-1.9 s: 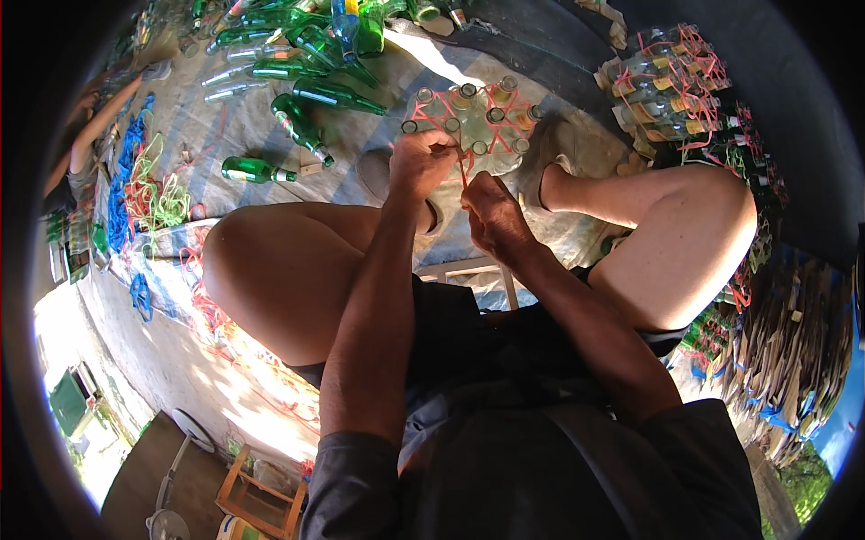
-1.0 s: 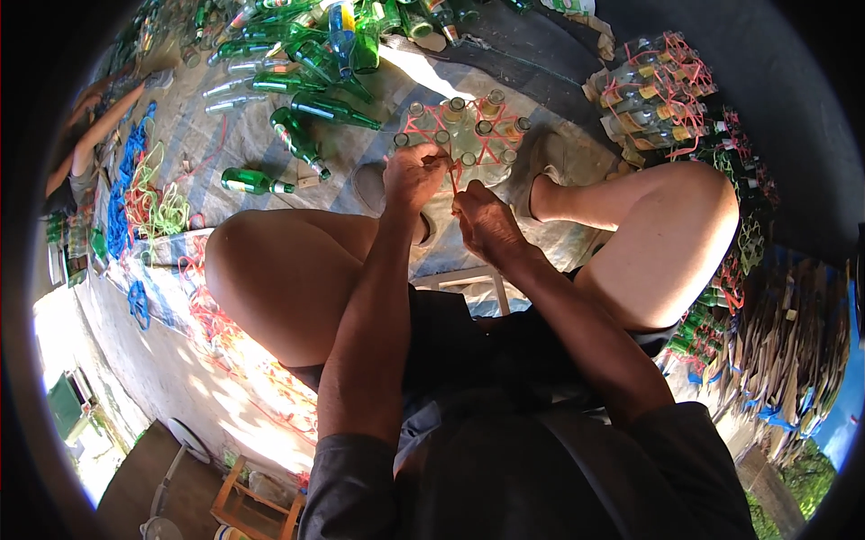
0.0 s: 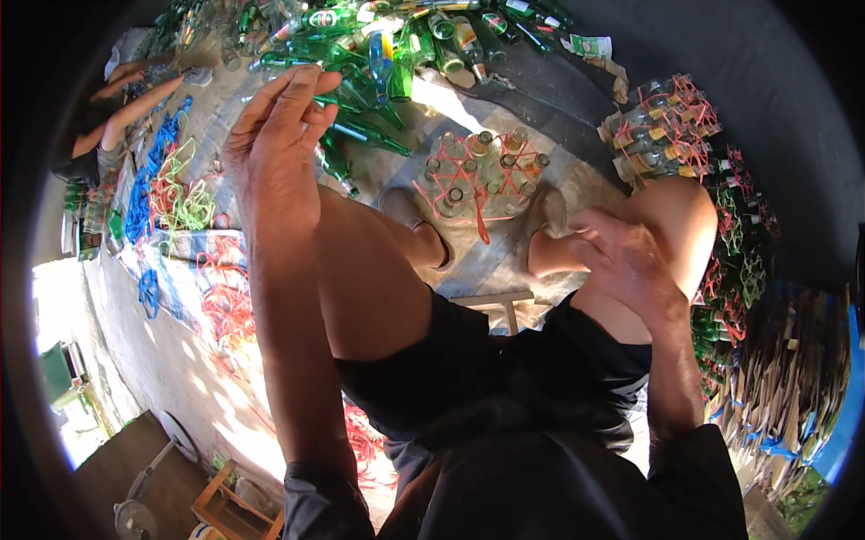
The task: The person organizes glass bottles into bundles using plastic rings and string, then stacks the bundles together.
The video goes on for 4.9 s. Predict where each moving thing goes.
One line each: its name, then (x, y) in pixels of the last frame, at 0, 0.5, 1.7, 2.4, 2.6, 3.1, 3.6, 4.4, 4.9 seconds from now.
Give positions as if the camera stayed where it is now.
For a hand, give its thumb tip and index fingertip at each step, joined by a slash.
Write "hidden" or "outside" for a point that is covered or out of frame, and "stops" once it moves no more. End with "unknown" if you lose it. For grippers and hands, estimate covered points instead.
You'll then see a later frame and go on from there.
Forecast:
bundle of clear glass bottles tied with red string: (481, 175) (481, 175) (455, 170) (480, 179) (473, 179) (472, 178) (475, 167) (577, 145) (611, 165)
left hand: (305, 74)/(313, 66) outside (517, 31)/(529, 41) outside outside outside outside outside outside/(503, 3)
right hand: (584, 245)/(578, 228) (549, 163)/(532, 145) (512, 187)/(510, 171) (515, 183)/(512, 171) (513, 182)/(509, 173) (508, 182)/(503, 171) (515, 158)/(511, 153) (611, 146)/(606, 134) (641, 179)/(639, 167)

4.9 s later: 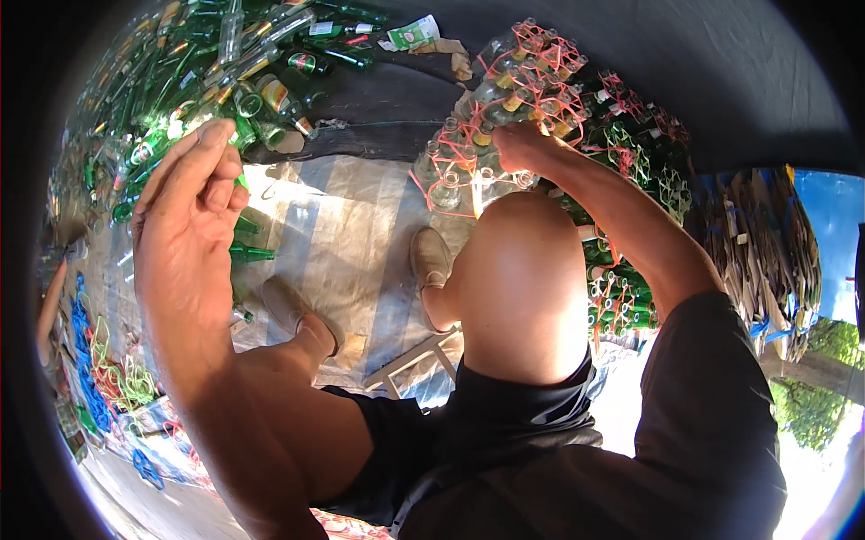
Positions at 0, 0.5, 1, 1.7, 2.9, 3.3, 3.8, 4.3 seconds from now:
bundle of clear glass bottles tied with red string: (476, 167) (500, 172) (511, 174) (513, 175) (502, 170) stops
left hand: (208, 137)/(230, 119) (234, 142)/(247, 126) (225, 151)/(235, 136) (225, 153)/(235, 136) (187, 193)/(194, 177) (215, 196)/(222, 179) (303, 189)/(319, 184) (294, 184)/(312, 178)
right hand: (515, 164)/(509, 151) (540, 174)/(537, 167) (551, 174)/(552, 172) (546, 182)/(550, 168) (466, 287)/(467, 271) (467, 280)/(466, 266) (509, 273)/(504, 254) (497, 229)/(486, 202)

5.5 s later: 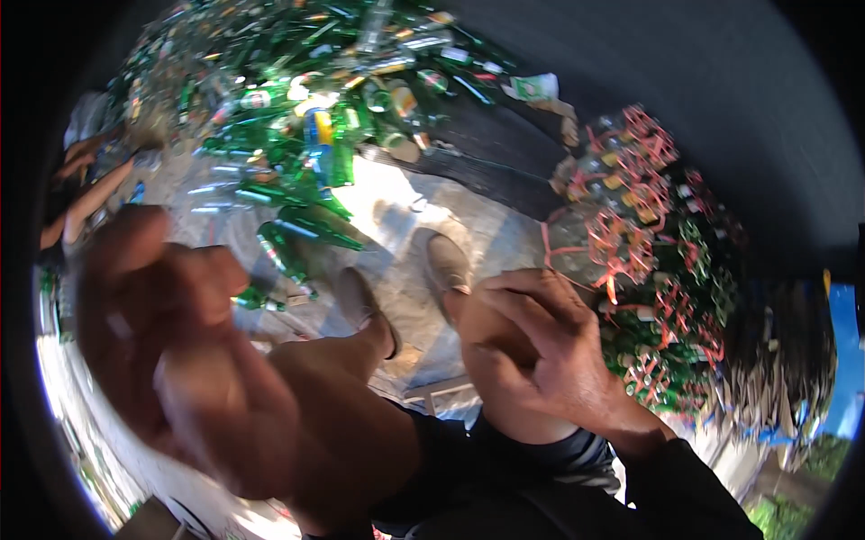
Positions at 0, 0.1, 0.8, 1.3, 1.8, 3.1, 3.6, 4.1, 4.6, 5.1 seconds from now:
green glass bottle: (283, 256) (283, 256) (283, 256) (283, 256) (273, 251) (291, 277) (300, 262) stops
left hand: (151, 291)/(156, 223) (131, 417)/(111, 259) (140, 325)/(118, 265) (128, 346)/(94, 312) (290, 270)/(274, 266) (274, 303)/(268, 299) (286, 270)/(282, 270) (296, 263)/(285, 256) (308, 280)/(291, 264) (330, 291)/(317, 293)
right hand: (492, 349)/(497, 297) (487, 350)/(490, 295) (488, 357)/(492, 303) (483, 358)/(502, 301) (501, 361)/(510, 306) (527, 335)/(527, 314) (533, 334)/(536, 321) (498, 305)/(505, 284) (468, 252)/(464, 232) (359, 258)/(361, 243)

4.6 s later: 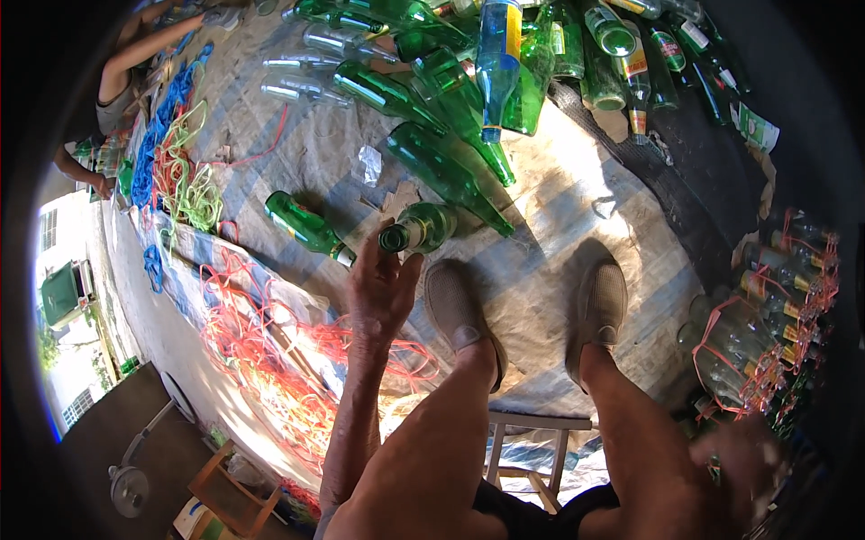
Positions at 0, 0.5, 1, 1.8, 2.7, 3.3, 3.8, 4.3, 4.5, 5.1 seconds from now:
green glass bottle: (446, 174) (439, 173) (468, 196) (458, 192) stops
green glass bottle: (307, 225) (307, 225) (307, 225) (307, 225) (307, 225) (307, 225) (305, 231) (302, 280) (329, 307) (440, 323)
left hand: (421, 260)/(400, 225) (443, 273)/(423, 267) (450, 273)/(434, 265) (455, 285)/(440, 265) (449, 290)/(439, 269) (339, 283)/(342, 251) (335, 271)/(341, 246) (311, 299)/(294, 285) (327, 332)/(309, 317) (460, 354)/(459, 326)
right hand: (704, 428)/(715, 395) (495, 236)/(505, 217) (537, 238)/(542, 214) (467, 209)/(472, 178) (454, 214)/(470, 187) (469, 230)/(469, 182) (510, 246)/(509, 197) (540, 284)/(539, 258) (512, 307)/(507, 272) (453, 349)/(449, 297)

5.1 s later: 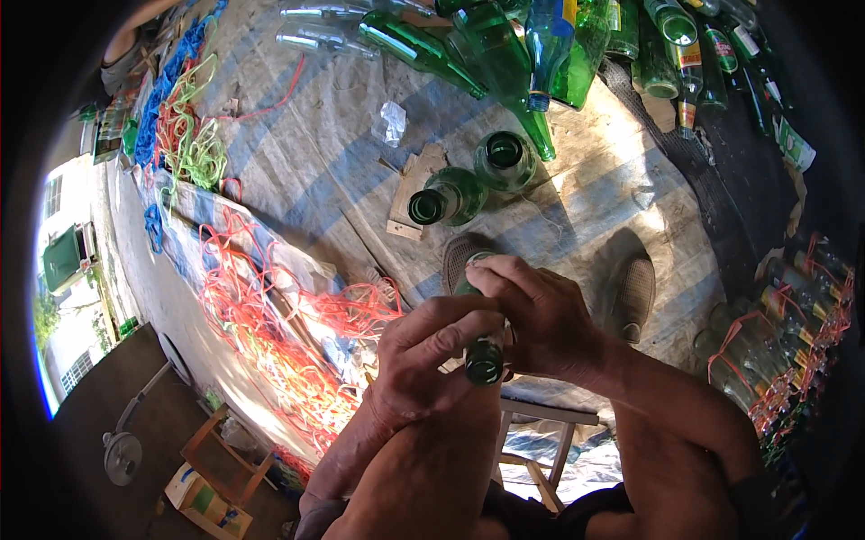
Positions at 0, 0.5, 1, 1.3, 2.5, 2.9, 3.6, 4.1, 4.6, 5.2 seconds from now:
green glass bottle: (480, 317) (545, 282) (543, 277) (541, 278) (396, 261) (399, 242) (394, 234) stops
small brown cardboard piece: (412, 188) (412, 188) (358, 192) (306, 202) stops
crumpled white scrap: (392, 123) (392, 123) (375, 135) hidden hidden hidden hidden hidden hidden hidden
left hand: (489, 347)/(493, 316) (441, 247)/(411, 215) (372, 216)/(333, 202) (352, 241)/(321, 236) (385, 290)/(363, 266) (395, 261)/(379, 233) (418, 265)/(370, 224) (452, 243)/(423, 225) (455, 227)/(427, 215) (449, 232)/(426, 216)
right hand: (479, 338)/(481, 280) (546, 291)/(544, 249) (538, 292)/(540, 244) (545, 289)/(543, 246) (550, 288)/(547, 249) (549, 289)/(552, 257) (539, 259)/(543, 221) (508, 199)/(524, 149) (505, 200)/(517, 153) (548, 156)/(543, 150)

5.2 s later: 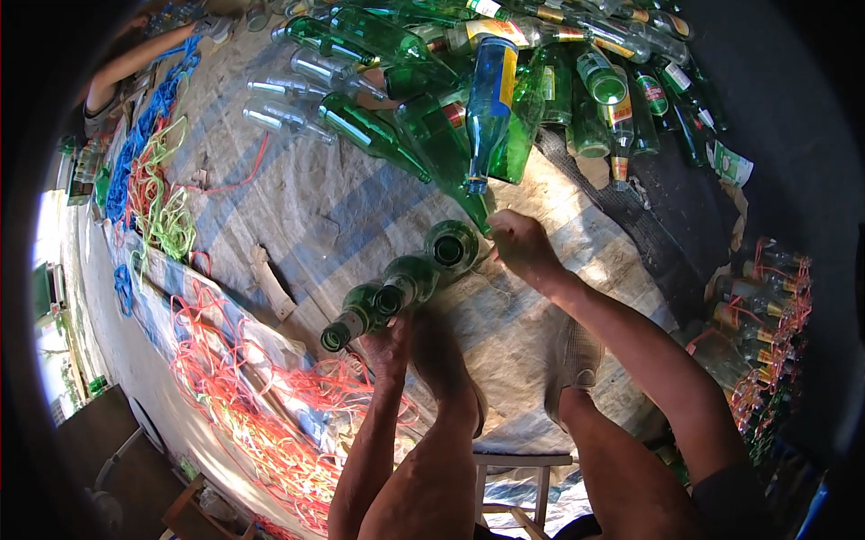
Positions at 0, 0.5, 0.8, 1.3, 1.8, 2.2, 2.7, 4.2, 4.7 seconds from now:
blue glass bottle with yellow label: (489, 108) (488, 106) (489, 104) (514, 117) (567, 232) (538, 305) (529, 327) (486, 334) (431, 352)
left hand: (405, 308)/(383, 294) (404, 309)/(391, 303) (402, 310)/(386, 301) (406, 310)/(391, 298) (399, 307)/(389, 303) (395, 309)/(393, 322) (390, 332)/(367, 325) (376, 332)/(363, 308) (379, 333)/(366, 310)
right hand: (489, 230)/(485, 224) (468, 170)/(472, 184) (477, 163)/(476, 181) (543, 175)/(531, 194) (615, 325)/(600, 332) (602, 368)/(610, 380) (591, 363)/(601, 354) (503, 365)/(507, 338) (460, 401)/(445, 372)

